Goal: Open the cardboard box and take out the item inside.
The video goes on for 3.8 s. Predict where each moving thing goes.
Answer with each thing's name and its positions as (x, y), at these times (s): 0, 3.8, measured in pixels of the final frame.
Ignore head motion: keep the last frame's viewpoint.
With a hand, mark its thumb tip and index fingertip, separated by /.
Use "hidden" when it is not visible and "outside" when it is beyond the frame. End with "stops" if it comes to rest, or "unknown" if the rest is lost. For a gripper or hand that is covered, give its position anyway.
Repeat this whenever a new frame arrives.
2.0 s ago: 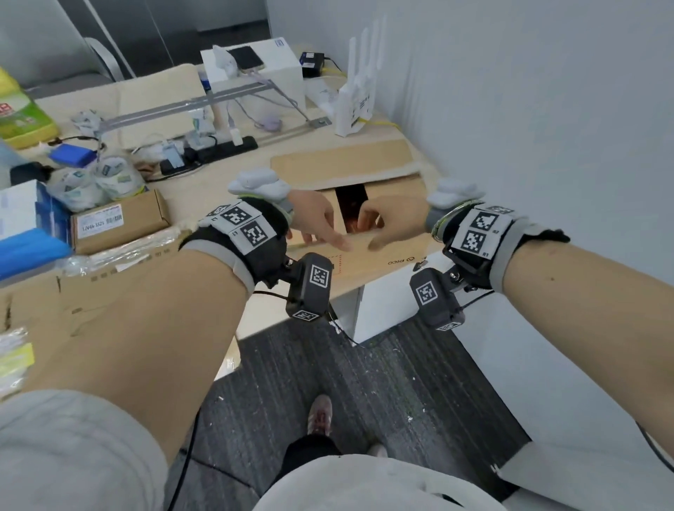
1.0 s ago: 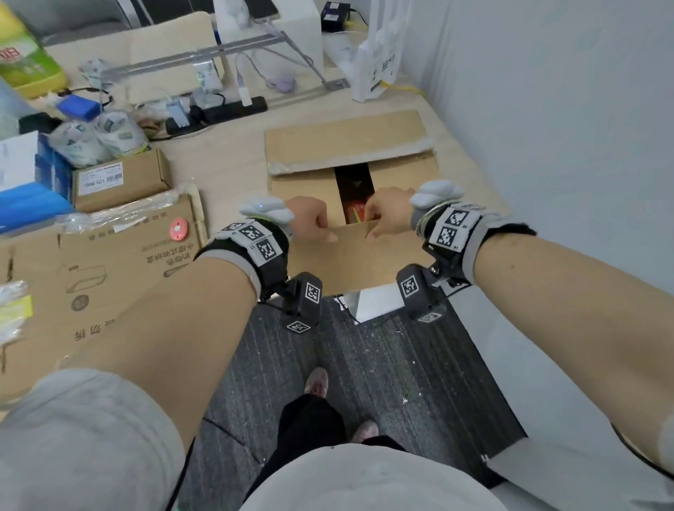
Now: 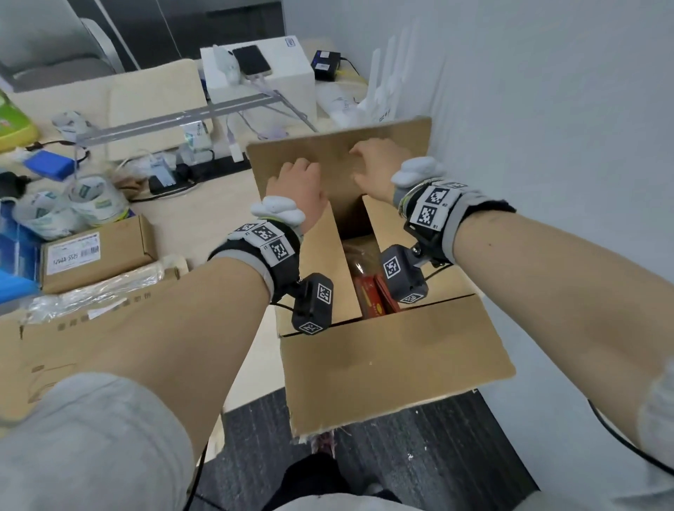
brown PICO cardboard box: (369, 274) (380, 263)
left hand: (318, 186)/(314, 174) (336, 269)/(337, 264)
right hand: (355, 170)/(353, 151) (371, 267)/(386, 258)

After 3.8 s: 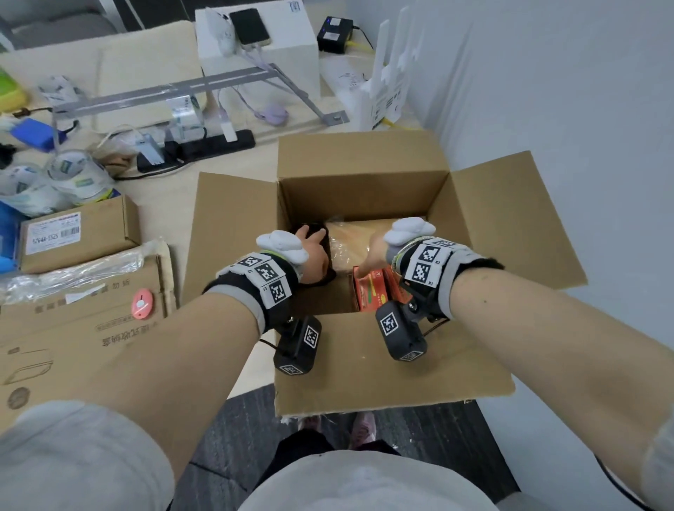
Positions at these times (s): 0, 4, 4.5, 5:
black mesh pen cup: (319, 256) (158, 171) stops
small orange carton: (370, 290) (372, 296) (363, 280) (353, 264)
small orange carton: (396, 284) (403, 290) (399, 275) (394, 257)
left hand: (322, 272)/(324, 264) (363, 290)/(368, 267) unknown
right hand: (358, 274)/(377, 263) (393, 295)/(387, 280) unknown

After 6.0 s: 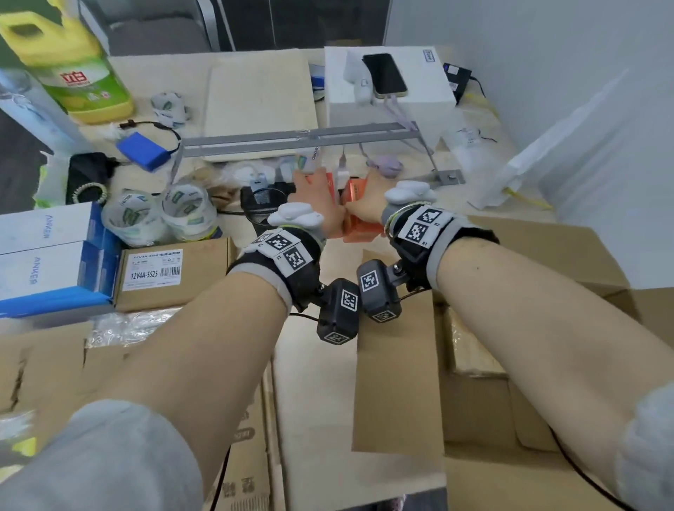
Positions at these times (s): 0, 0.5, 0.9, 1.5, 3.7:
small orange carton: (319, 200) (312, 214) (308, 215) (315, 213) (367, 250)
small orange carton: (360, 209) (349, 216) stops
flat tan packet in clear plastic: (484, 346) (484, 346) (484, 346) (484, 346) (517, 331)
left hand: (335, 196)/(321, 177) (325, 212)/(315, 197) (332, 214)/(313, 195) (328, 198)/(322, 192) (496, 336)/(472, 317)
right hand: (346, 198)/(369, 179) (335, 212)/(355, 195) (337, 213)/(355, 195) (353, 185)/(364, 183) (553, 373)/(555, 369)

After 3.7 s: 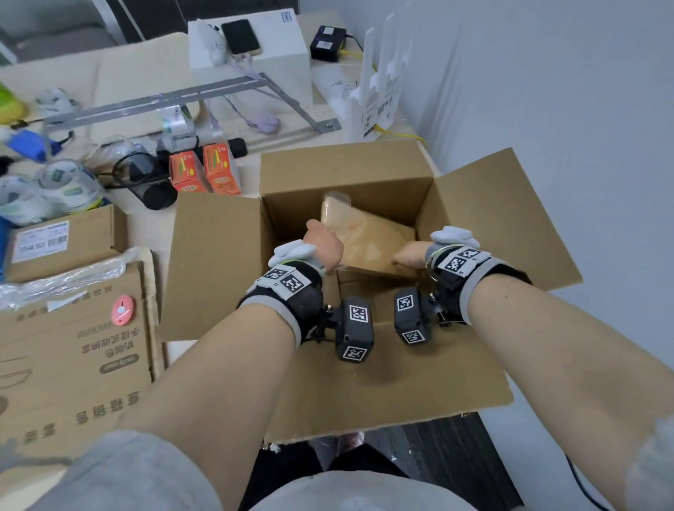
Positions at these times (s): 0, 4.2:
brown PICO cardboard box: (363, 284) (325, 215)
left hand: (329, 237)/(316, 228) (169, 102)/(131, 112)
right hand: (393, 264)/(404, 264) (443, 151)/(497, 181)

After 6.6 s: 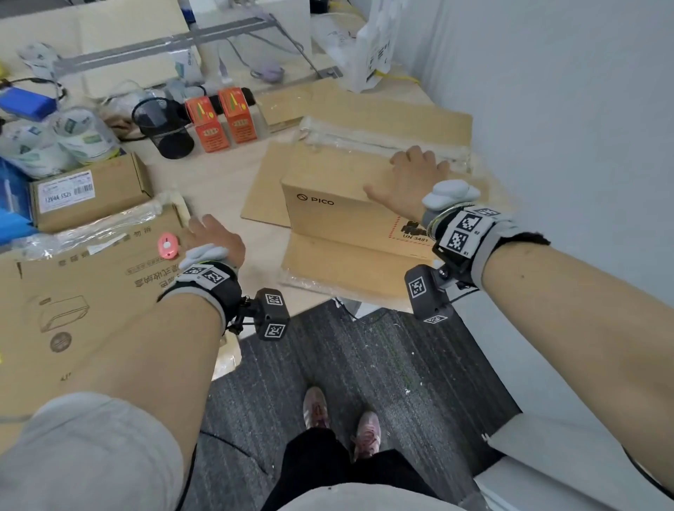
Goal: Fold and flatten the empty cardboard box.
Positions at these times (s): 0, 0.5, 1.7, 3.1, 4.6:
brown PICO cardboard box: (369, 195) (368, 185) (353, 202) (367, 199) (362, 196)
small pink box cutter: (168, 245) hidden (287, 146) (348, 113) (304, 117)
right hand: (369, 184)/(397, 164) (368, 173)/(379, 161) (340, 181)/(373, 172) (342, 112)/(344, 107) (304, 121)/(304, 113)

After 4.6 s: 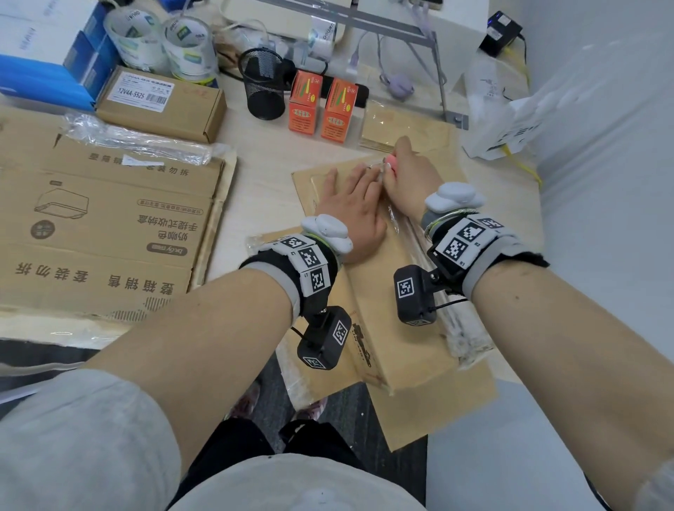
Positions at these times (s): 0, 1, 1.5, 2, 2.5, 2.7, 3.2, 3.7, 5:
small pink box cutter: (390, 163) (393, 183) (400, 196) (416, 183) (391, 163) (391, 164) (394, 174) (395, 193) (396, 178)
right hand: (387, 167)/(394, 158) (394, 188)/(403, 174) (399, 200)/(409, 189) (409, 180)/(419, 183) (388, 166)/(396, 158) (389, 170)/(396, 161) (390, 179)/(401, 166) (396, 196)/(406, 182) (397, 181)/(406, 168)

